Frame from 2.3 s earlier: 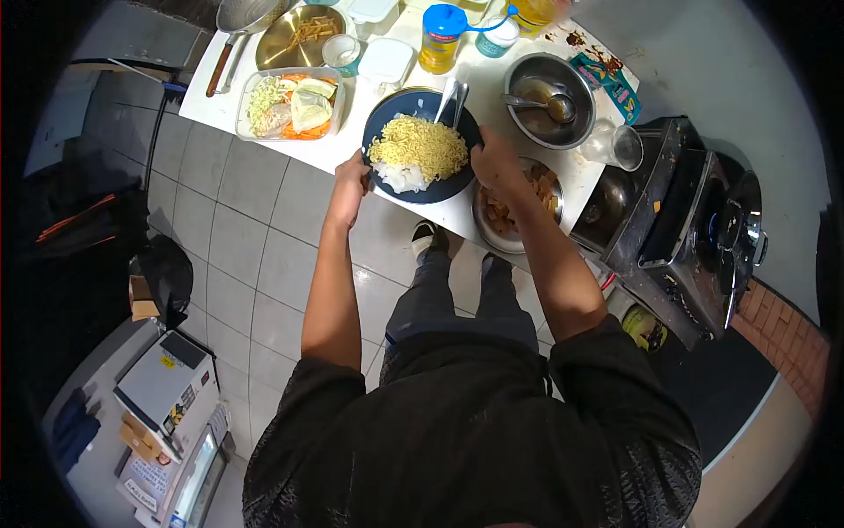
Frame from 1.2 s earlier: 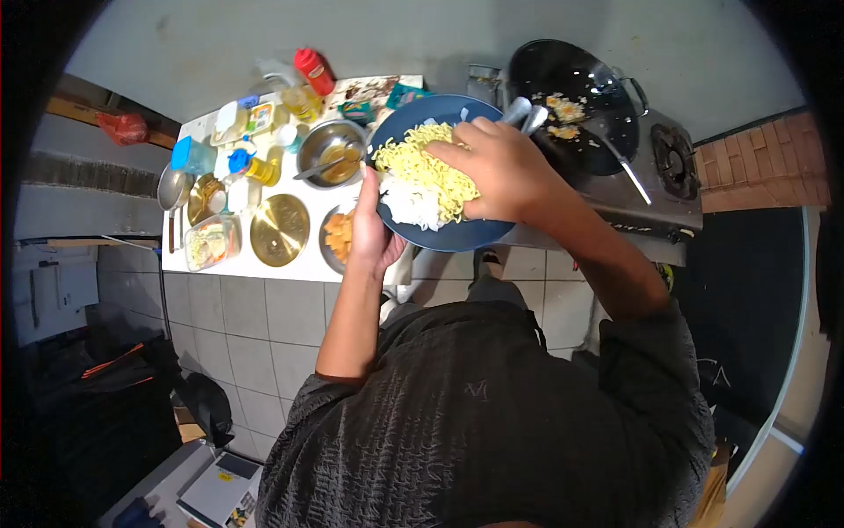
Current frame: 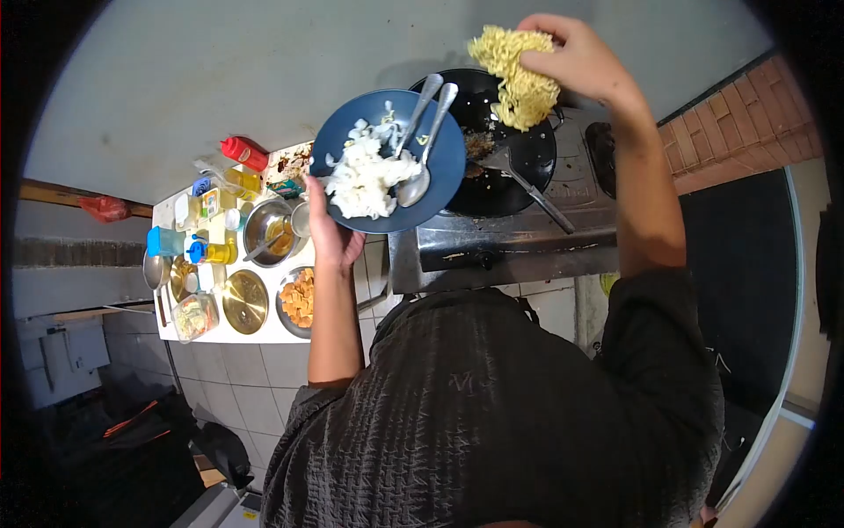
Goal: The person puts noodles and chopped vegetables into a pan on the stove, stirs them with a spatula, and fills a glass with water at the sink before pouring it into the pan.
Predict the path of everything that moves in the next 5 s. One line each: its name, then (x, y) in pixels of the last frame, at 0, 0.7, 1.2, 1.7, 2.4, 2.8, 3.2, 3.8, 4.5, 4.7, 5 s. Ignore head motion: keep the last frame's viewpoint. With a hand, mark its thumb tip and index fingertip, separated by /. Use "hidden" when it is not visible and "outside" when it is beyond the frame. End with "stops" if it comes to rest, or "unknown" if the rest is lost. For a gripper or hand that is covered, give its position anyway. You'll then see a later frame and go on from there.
dark blue plate: (388, 161) (342, 183) (340, 187) (337, 190) stops
clump of yellow noodles: (517, 74) (493, 90) (483, 119) (472, 120) (485, 110) (483, 116) (484, 108) (484, 109) (478, 115) (478, 127) (470, 106)
left hand: (306, 178)/(349, 159) (267, 215)/(305, 189) unknown
right hand: (526, 58)/(515, 41) (497, 81)/(497, 63) (494, 96)/(483, 81) (487, 83)/(479, 73) (501, 62)/(494, 54) (507, 47)/(502, 45) (510, 56)/(510, 49) (516, 46)/(519, 41) (515, 26)/(518, 27) (520, 42)/(517, 45) (522, 30)/(516, 23)

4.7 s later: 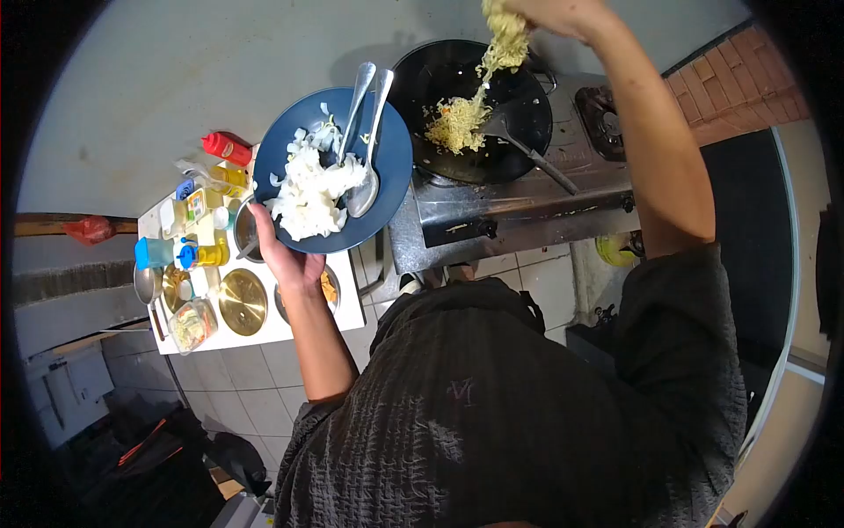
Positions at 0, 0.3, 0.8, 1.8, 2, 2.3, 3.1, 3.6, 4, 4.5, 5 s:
clump of yellow noodles: (477, 90) (465, 72) (460, 117) (469, 80) (473, 71) (480, 79) (470, 88) (476, 91) (476, 97) (465, 107) (455, 123)
right hand: (516, 5)/(511, 10) outside (470, 88)/(472, 83) (493, 10)/(500, 12) (494, 4)/(496, 3) (479, 4)/(480, 4) (478, 3)/(472, 17) outside/(484, 11) outside/(503, 5) (484, 31)/(482, 34) (458, 109)/(464, 99)

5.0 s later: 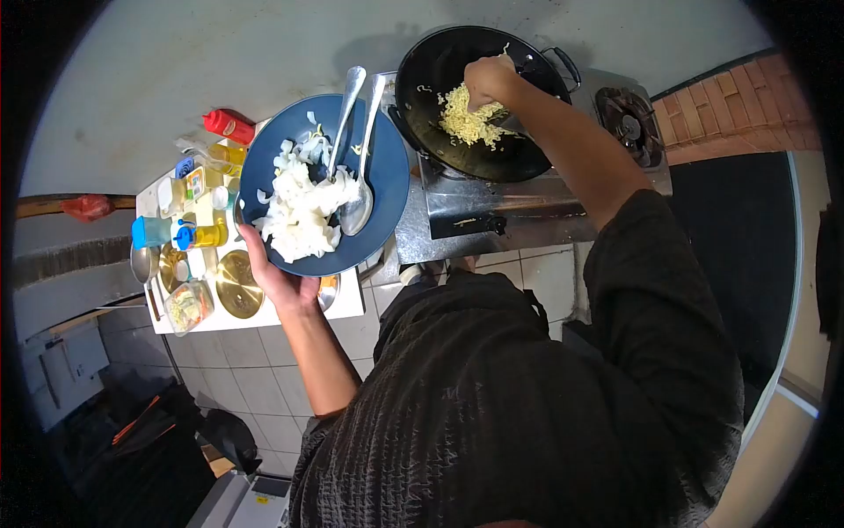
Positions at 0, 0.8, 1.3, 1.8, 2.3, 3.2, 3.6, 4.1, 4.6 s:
clump of yellow noodles: (471, 116) (482, 102) (483, 108) (474, 114) (487, 102) (488, 101) (479, 108) (475, 107) (490, 102)
right hand: (476, 105)/(484, 94) (515, 42)/(520, 41) (519, 44)/(523, 31) (477, 114)/(469, 110) (514, 34)/(519, 30) (517, 39)/(522, 37) (500, 100)/(499, 83) (493, 87)/(493, 79) (537, 7)/(550, 6)

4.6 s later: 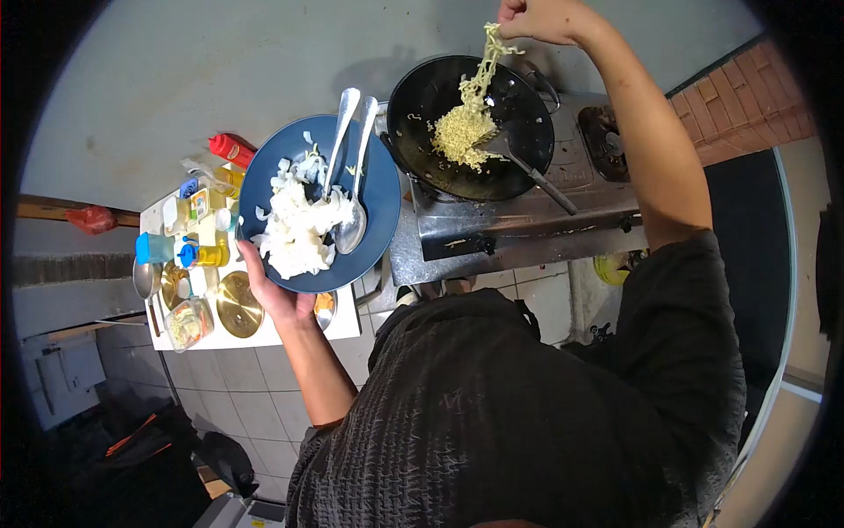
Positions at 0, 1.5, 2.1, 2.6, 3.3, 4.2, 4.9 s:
dark blue plate: (319, 202) (325, 208) (327, 209) (323, 214) hidden (322, 216) (315, 222)
clump of yellow noodles: (466, 124) (422, 99) stops
left hand: (237, 247)/(268, 210) (247, 225)/(293, 194) stops
right hand: (502, 33)/(515, 30) (380, 163)/(383, 161) (404, 75)/(400, 72) (355, 156)/(344, 152) (388, 67)/(386, 67) (406, 64)/(403, 59) (319, 167)/(322, 151)

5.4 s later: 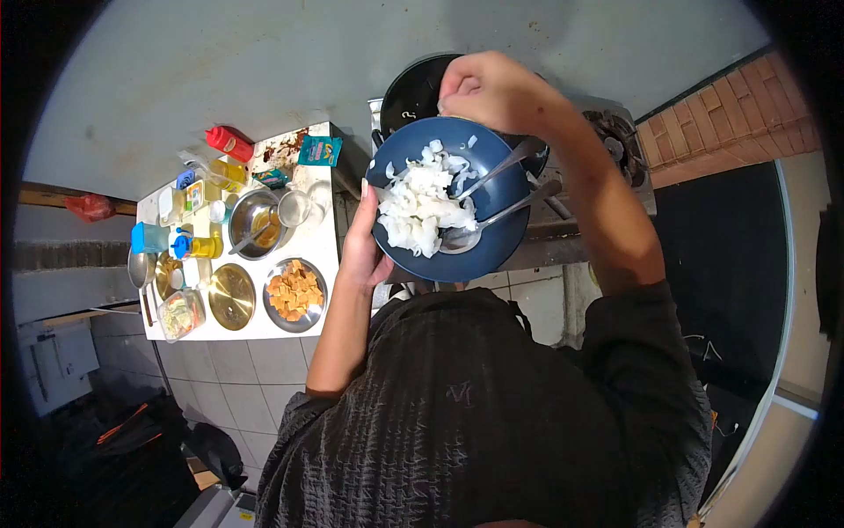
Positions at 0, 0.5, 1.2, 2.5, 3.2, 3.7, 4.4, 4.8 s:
dark blue plate: (447, 198) (439, 200) (421, 196) (364, 219) stops
slotted metal spatula: (561, 196) (561, 196) (561, 196) (561, 196) (561, 196) (671, 127) (671, 107) (692, 105)
left hand: (366, 186)/(409, 177) (357, 195)/(395, 183) (355, 224)/(373, 199) (316, 248)/(331, 246) (435, 148)/(429, 149) (587, 114)/(578, 114) (593, 105)/(584, 110) (594, 104)/(590, 114)
right hand: (450, 108)/(453, 103) (498, 80)/(491, 73) (506, 106)/(494, 101) (404, 228)/(396, 220) (542, 186)/(540, 185) (645, 161)/(647, 151) (628, 105)/(630, 107) (645, 117)/(644, 118)

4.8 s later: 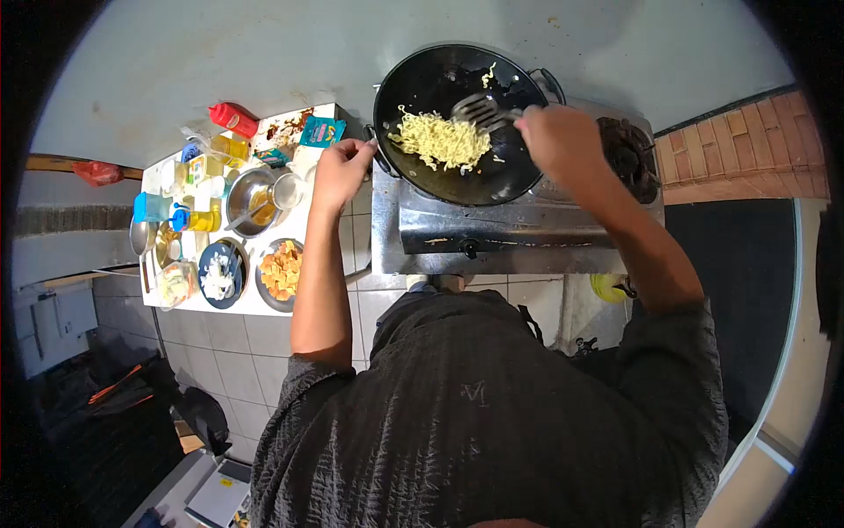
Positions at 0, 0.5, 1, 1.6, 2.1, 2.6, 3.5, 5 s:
clump of yellow noodles: (440, 140) (440, 140) (440, 140) (440, 140) (458, 117) (458, 122) (462, 127) (471, 137)
slotted metal spatula: (508, 116) (493, 103) (528, 64) (491, 90) (508, 122) (531, 82) (499, 121) (534, 67)
right hand: (520, 131)/(528, 130) (519, 94)/(540, 98) (540, 63)/(547, 68) (516, 82)/(532, 83) (523, 112)/(539, 116) (542, 90)/(559, 99) (531, 119)/(533, 120) (537, 77)/(549, 82)

